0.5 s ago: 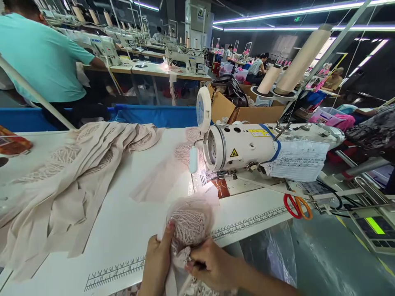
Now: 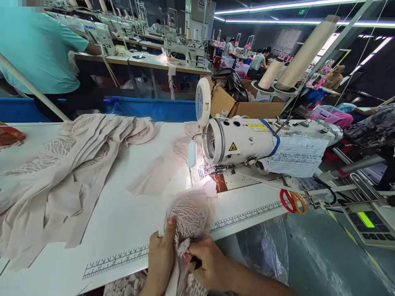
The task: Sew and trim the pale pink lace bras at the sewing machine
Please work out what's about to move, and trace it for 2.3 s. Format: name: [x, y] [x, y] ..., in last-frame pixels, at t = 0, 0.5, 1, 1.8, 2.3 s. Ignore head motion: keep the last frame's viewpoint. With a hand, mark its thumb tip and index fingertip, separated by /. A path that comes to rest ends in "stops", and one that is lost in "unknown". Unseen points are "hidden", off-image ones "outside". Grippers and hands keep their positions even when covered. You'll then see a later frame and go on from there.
pale pink lace bra: [186, 238] [191, 227] [214, 214] [208, 212] [205, 215]
small black thread snips: [195, 262] [212, 231] [228, 195] [214, 184] [210, 187]
left hand: [174, 214]/[166, 243] [149, 179]/[140, 173] [213, 213]/[220, 201] [211, 199]/[208, 184] [212, 200]/[207, 191]
right hand: [190, 261]/[199, 264] [203, 233]/[215, 242] [233, 195]/[235, 200] [214, 183]/[213, 183] [212, 183]/[210, 183]

